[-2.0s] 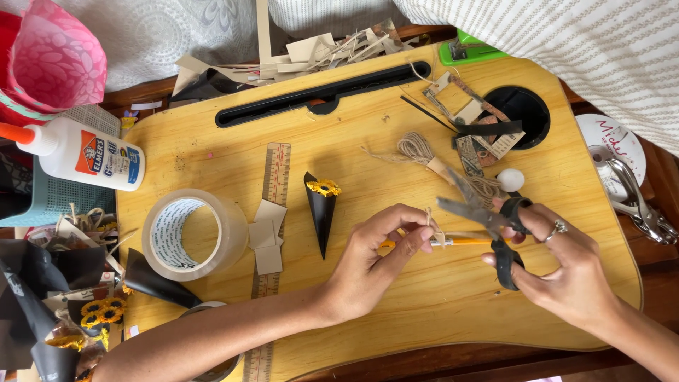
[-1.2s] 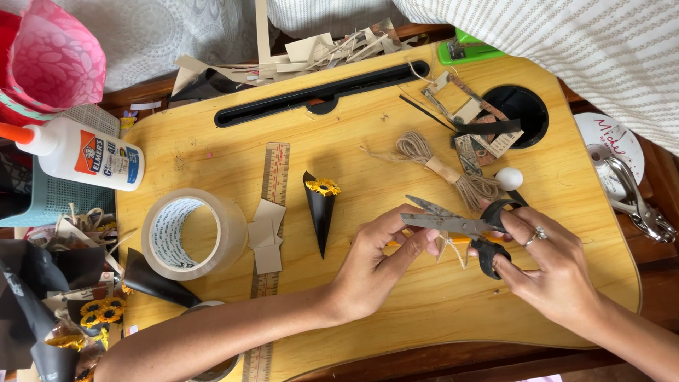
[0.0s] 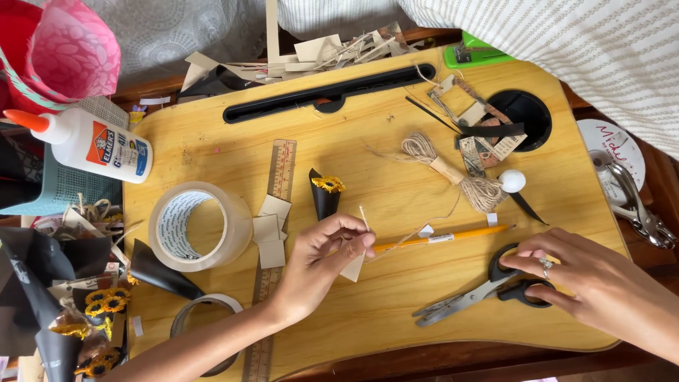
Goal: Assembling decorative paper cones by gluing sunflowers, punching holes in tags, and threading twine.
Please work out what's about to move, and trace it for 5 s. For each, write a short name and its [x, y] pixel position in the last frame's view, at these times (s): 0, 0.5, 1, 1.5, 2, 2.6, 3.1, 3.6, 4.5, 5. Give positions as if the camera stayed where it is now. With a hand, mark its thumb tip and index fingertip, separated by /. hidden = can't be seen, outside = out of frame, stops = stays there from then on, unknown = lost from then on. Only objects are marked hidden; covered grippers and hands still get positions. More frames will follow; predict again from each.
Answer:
black-handled scissors: [488, 289] [471, 295] stops
black paper cone with sunflowers: [326, 195] [326, 195] [326, 195] [338, 198] [359, 207] [357, 213] [355, 220] stops
small beige paper tag: [352, 266] [321, 244] [317, 231] [325, 214] [328, 227] [343, 217] [360, 237] [382, 262] [390, 270] [418, 264]
strand of jute twine: [369, 233] [308, 218] [321, 215] [334, 205] [334, 212] [344, 215] [371, 241] [387, 250] [384, 251] [403, 314]
left hand: [370, 240]/[371, 246] [308, 224]/[309, 225] [309, 207]/[313, 208] [316, 191]/[317, 193] [332, 197]/[330, 200] [336, 206]/[334, 210] [376, 246]/[366, 241] [374, 244]/[369, 244] [371, 236]/[372, 235] [391, 327]/[384, 317]
right hand: [527, 297]/[502, 267] [386, 231]/[369, 217] [351, 206]/[351, 204] [366, 203]/[352, 193] [385, 206]/[372, 196] [399, 216]/[387, 211] [385, 263]/[375, 255] [399, 256]/[389, 252] [398, 262]/[388, 256] [439, 281]/[449, 269]

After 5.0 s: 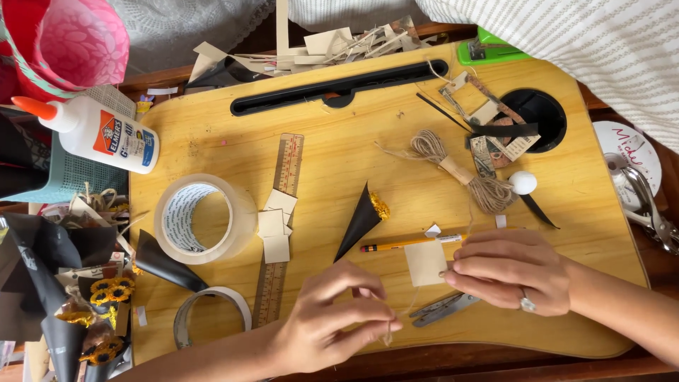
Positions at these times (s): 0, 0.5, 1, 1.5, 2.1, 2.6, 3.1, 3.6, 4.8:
small beige paper tag: [425, 263] [406, 249] [408, 256] [400, 280] [405, 259] [388, 275] [384, 285] [382, 303] [349, 284]
strand of jute twine: [408, 313] [410, 263] [405, 231] [409, 260] [411, 253] [408, 249] [407, 252] [408, 260] [347, 240]
left hand: [397, 325]/[389, 315] [387, 285]/[382, 277] [409, 208]/[411, 216] [424, 237]/[424, 253] [407, 234]/[415, 267] [397, 275]/[394, 270] [393, 272]/[401, 244] [396, 289]/[404, 275] [365, 271]/[370, 257]
right hand: [446, 281]/[457, 269] [439, 256]/[430, 255] [430, 256]/[420, 222] [425, 252]/[415, 232] [426, 245]/[416, 241] [445, 244]/[434, 238] [449, 235]/[433, 231] [454, 227]/[439, 226] [502, 261]/[481, 254]

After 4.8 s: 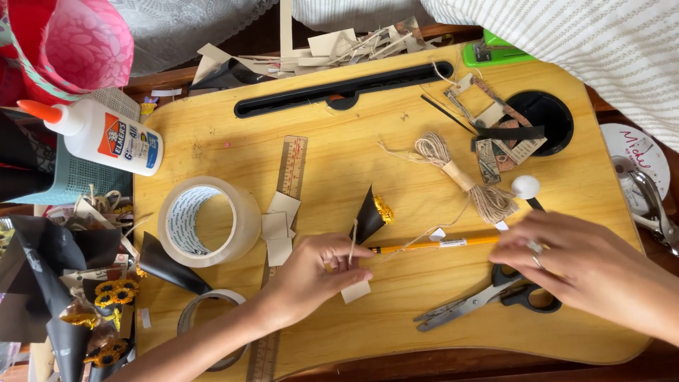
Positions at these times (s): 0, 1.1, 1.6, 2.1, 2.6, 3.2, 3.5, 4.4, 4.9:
black-handled scissors: [491, 293] [494, 282] [505, 280] stops
black paper cone with sunflowers: [370, 216] [370, 216] [370, 216] [373, 215] [400, 225] [380, 184] [393, 188] [413, 230] [436, 232]
small beige paper tag: [355, 289] [378, 302] [397, 279] [426, 233] [432, 234] hidden hidden hidden hidden
strand of jute twine: [353, 244] [366, 253] [377, 239] [423, 204] [433, 217] [416, 204] [427, 199] [423, 231] [431, 218]
left hand: [372, 276]/[376, 262] [387, 287]/[391, 275] [403, 264]/[388, 261] [381, 242]/[360, 209] [395, 260]/[403, 225] [394, 216]/[385, 180] [407, 219]/[394, 179] [425, 241]/[421, 200] [426, 231]/[436, 215]
right hand: [510, 266]/[489, 259] [527, 294]/[509, 274] [406, 276]/[395, 260] [444, 235]/[439, 225] [440, 227]/[429, 220] [445, 226]/[423, 195] [458, 206]/[443, 188] [444, 223]/[422, 224] [446, 212]/[429, 205]

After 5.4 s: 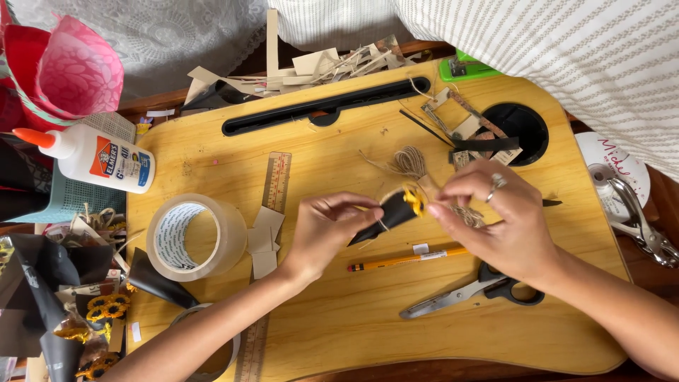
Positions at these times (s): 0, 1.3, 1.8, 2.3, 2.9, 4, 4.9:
black paper cone with sunflowers: [390, 214] [386, 226] [383, 238] [387, 240] [415, 236] [425, 228] [391, 186]
strand of jute twine: [386, 210] [406, 205] [404, 205] [398, 215] [417, 209] [420, 219] [401, 227]
left hand: [377, 215]/[377, 206] [395, 236]/[395, 221] [389, 230]/[395, 212] [397, 232]/[397, 217] [413, 221]/[414, 218] [418, 237]/[418, 217] [376, 210]/[385, 219]
right hand: [434, 209]/[435, 201] [412, 237]/[418, 231] [414, 228]/[415, 223] [416, 223]/[397, 202] [426, 217]/[418, 217] [445, 226]/[440, 208] [460, 257]/[455, 248]

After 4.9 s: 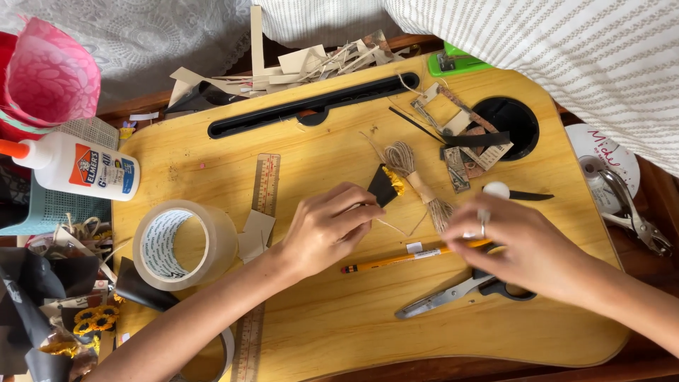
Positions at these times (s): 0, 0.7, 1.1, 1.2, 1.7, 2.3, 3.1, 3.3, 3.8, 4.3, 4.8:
black-handled scissors: [469, 285] [513, 321] [502, 286] [484, 284] [453, 257] [456, 256] [458, 260] [456, 259] [457, 251] [478, 231] [463, 156]
black paper cone with sunflowers: [383, 186] [374, 187] [371, 186] [372, 186] [372, 188] [382, 180] [382, 180] [382, 180] [382, 180] [384, 188] [377, 201]
small beige paper tag: hidden hidden hidden hidden [354, 201] [344, 207] [332, 215] stops
strand of jute twine: [395, 227] [388, 224] [386, 220] [386, 221] [384, 227] [394, 225] [351, 188] [350, 190] [349, 188] [370, 192] [285, 210]
left hand: [369, 210]/[378, 219] [352, 218]/[359, 220] [354, 215]/[362, 215] [355, 215]/[364, 216] [357, 223]/[363, 227] [399, 256]/[386, 199] [424, 215]/[420, 217] [416, 211]/[417, 219] [425, 209]/[425, 217] [388, 148]/[394, 145] [273, 129]/[300, 142]
right hand: [455, 255]/[450, 246] [539, 369]/[524, 339] [537, 314]/[507, 335] [515, 308]/[491, 333] [465, 273]/[457, 299] [470, 275]/[463, 302] [469, 280]/[460, 304] [468, 282]/[461, 305] [474, 276]/[459, 298] [490, 262]/[466, 277] [421, 233]/[421, 209]

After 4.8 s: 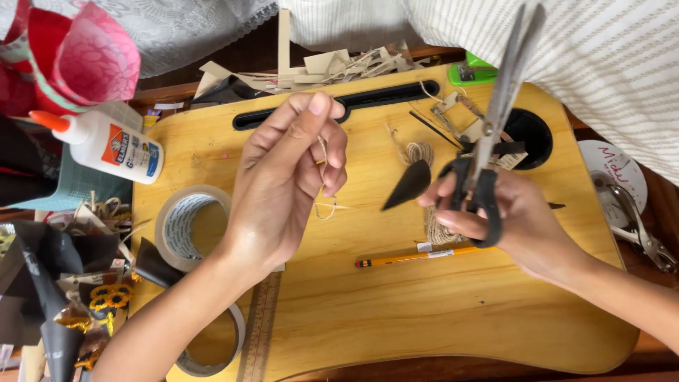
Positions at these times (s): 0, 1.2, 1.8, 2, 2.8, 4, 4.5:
black-handled scissors: [486, 143] [419, 143] [443, 183] [446, 183] [437, 192] [397, 247] [405, 252]
strand of jute twine: [321, 180] [351, 223] [385, 238] [394, 233] [374, 189] [341, 140] [340, 133]
left hand: [319, 103]/[340, 118] [314, 188]/[341, 142] [370, 216]/[384, 161] [386, 217]/[389, 162] [386, 214]/[382, 198] [353, 212]/[340, 153] [355, 211]/[340, 150]
right hand: [437, 221]/[438, 199] [372, 219]/[379, 196] [395, 249]/[407, 232] [400, 238]/[413, 226] [393, 235]/[400, 220] [402, 300]/[382, 263] [399, 298]/[388, 276]

